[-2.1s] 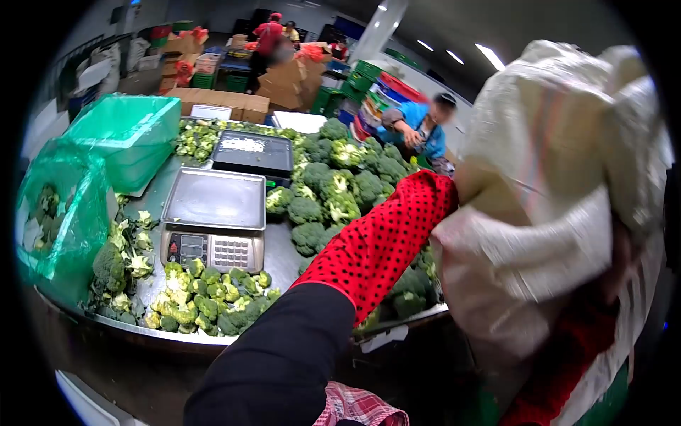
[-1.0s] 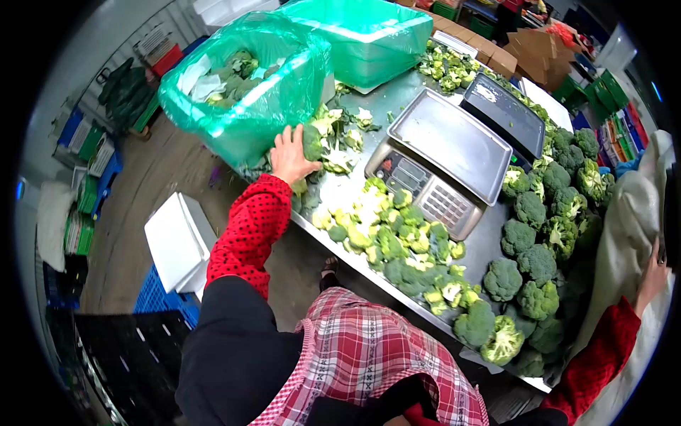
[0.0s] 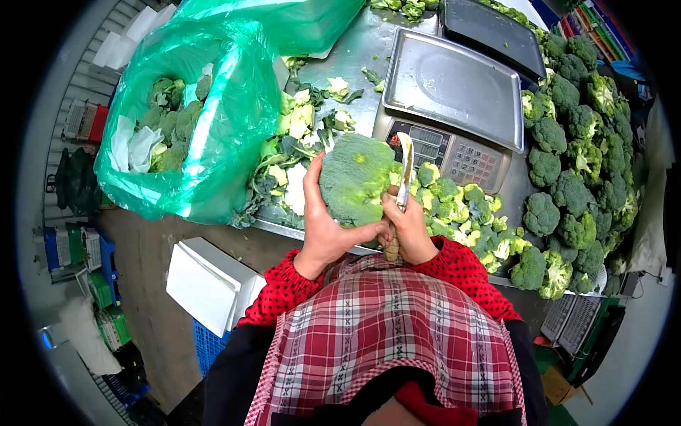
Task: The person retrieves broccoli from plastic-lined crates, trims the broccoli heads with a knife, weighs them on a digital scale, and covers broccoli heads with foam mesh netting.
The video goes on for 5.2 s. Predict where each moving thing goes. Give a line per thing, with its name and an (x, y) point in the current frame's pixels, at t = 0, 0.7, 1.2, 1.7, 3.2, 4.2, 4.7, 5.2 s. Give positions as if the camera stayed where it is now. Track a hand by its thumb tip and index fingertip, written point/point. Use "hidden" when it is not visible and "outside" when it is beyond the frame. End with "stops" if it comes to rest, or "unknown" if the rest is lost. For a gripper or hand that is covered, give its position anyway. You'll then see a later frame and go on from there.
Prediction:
curved trimming knife: (404, 181) (360, 211) (361, 203) (359, 156) (380, 217) (403, 181) (470, 179) (552, 203)
broccoli head: (358, 179) (317, 202) (320, 201) (311, 200) (328, 200) (353, 168) (440, 89) (451, 89)
left hand: (378, 222)/(323, 156) (319, 225)/(301, 178) (316, 212)/(302, 182) (289, 207)/(296, 185) (326, 203)/(309, 174) (331, 164)/(339, 151) (420, 107)/(434, 68) (391, 140)/(391, 98)
right hand: (383, 195)/(382, 192) (388, 221)/(380, 206) (364, 220)/(363, 225) (344, 194)/(345, 169) (404, 219)/(397, 206) (417, 201)/(421, 186) (448, 198)/(447, 189) (529, 203)/(525, 193)

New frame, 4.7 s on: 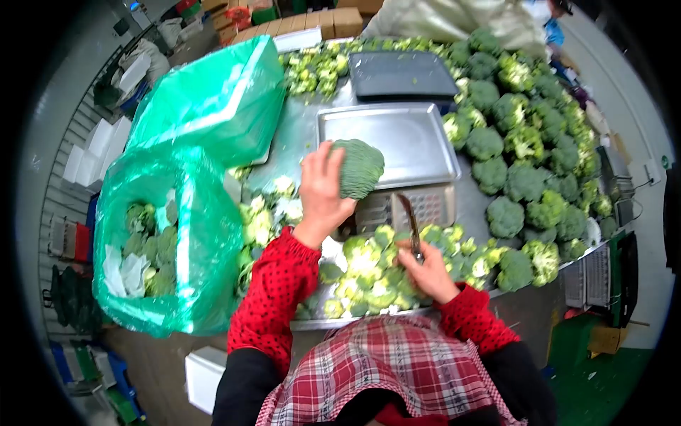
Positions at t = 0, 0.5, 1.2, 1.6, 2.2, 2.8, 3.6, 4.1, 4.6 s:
curved trimming knife: (413, 229) (492, 214) (501, 274) (530, 278) (478, 249) (325, 257) (340, 264) (325, 272) (288, 270)
broccoli head: (355, 168) (370, 158) (388, 152) (576, 168) hidden hidden (533, 147) hidden hidden
broccoli head: hidden hidden hidden hidden hidden hidden (132, 186) (149, 235) (236, 269)
left hand: (347, 189)/(343, 154) (336, 224)/(321, 190) (389, 144)/(364, 127) (563, 184)/(564, 144) (268, 160)/(248, 141) (185, 214)/(168, 195) (133, 196)/(115, 180) (138, 233)/(129, 228) (238, 300)/(194, 251)
right hand: (398, 254)/(397, 246) (469, 226)/(464, 218) (488, 296)/(484, 287) (520, 291)/(515, 287) (460, 274)/(461, 272) (317, 284)/(320, 283) (328, 285)/(333, 285) (325, 298)/(326, 296) (313, 283)/(304, 270)

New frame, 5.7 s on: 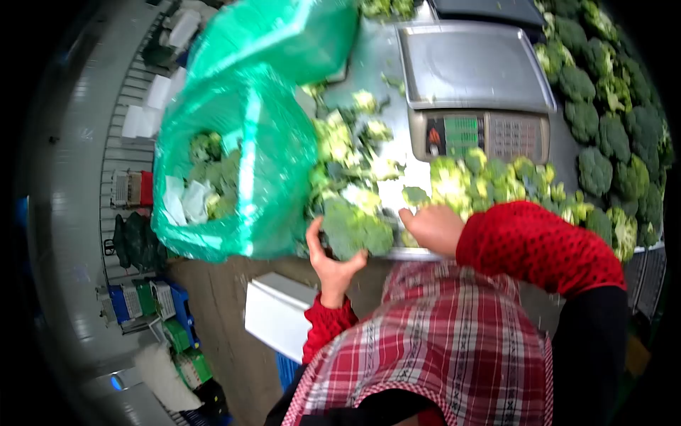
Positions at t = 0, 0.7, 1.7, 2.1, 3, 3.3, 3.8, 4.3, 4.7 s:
curved trimming knife: hidden (368, 209) (372, 205) (359, 215) (431, 178) (516, 197) (595, 281) (602, 268) (531, 195)
broccoli head: (355, 226) (345, 225) (349, 227) (345, 238) (365, 198) (465, 112) hidden hidden hidden
left hand: (360, 248)/(321, 216) (310, 238)/(324, 215) (315, 247)/(325, 218) (321, 258)/(321, 224) (324, 195)/(345, 173) (465, 112)/(431, 75) unknown
right hand: (418, 226)/(411, 215) (398, 219)/(391, 209) (400, 220)/(394, 209) (378, 234)/(379, 232) (427, 206)/(426, 186) (507, 223)/(507, 213) (582, 285)/(579, 281) (588, 276)/(585, 271) (515, 219)/(513, 216)

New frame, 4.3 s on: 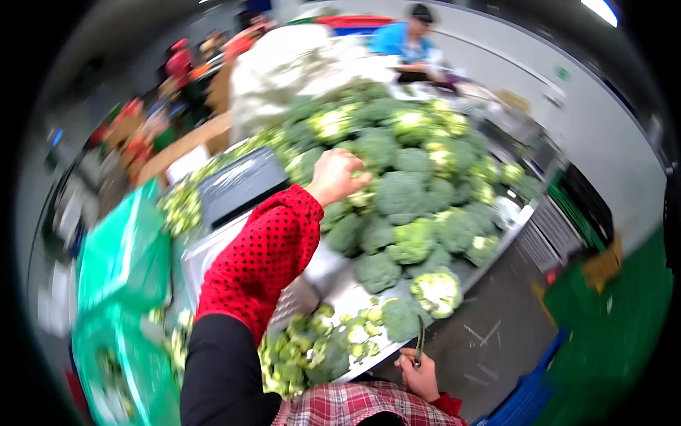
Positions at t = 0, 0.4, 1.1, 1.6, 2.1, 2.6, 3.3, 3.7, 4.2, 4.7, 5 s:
curved trimming knife: (419, 341) (295, 345) (205, 370) (217, 371) (195, 375) (189, 387) (223, 392) (216, 385) hidden hidden hidden
broccoli head: hidden hidden (128, 368) (114, 370) (106, 366) (163, 392) (208, 398) (202, 396) (207, 395) (196, 384) (196, 382)
left hand: (364, 176)/(351, 169) (99, 324)/(98, 322) (134, 381)/(119, 355) (120, 381)/(103, 358) (102, 372)/(93, 357) (159, 403)/(144, 377) (194, 406)/(195, 394) (189, 399)/(190, 393) (190, 395)/(195, 392) (208, 387)/(185, 386) (191, 379)/(181, 382)
right hand: (403, 360)/(401, 356) (293, 366)/(295, 363) (210, 389)/(213, 385) (220, 391)/(223, 387) (199, 386)/(198, 380) (203, 391)/(191, 384) (236, 391)/(230, 387) (226, 386)/(223, 383) (229, 383)/(225, 380) (225, 378)/(224, 375) (217, 376)/(216, 372)

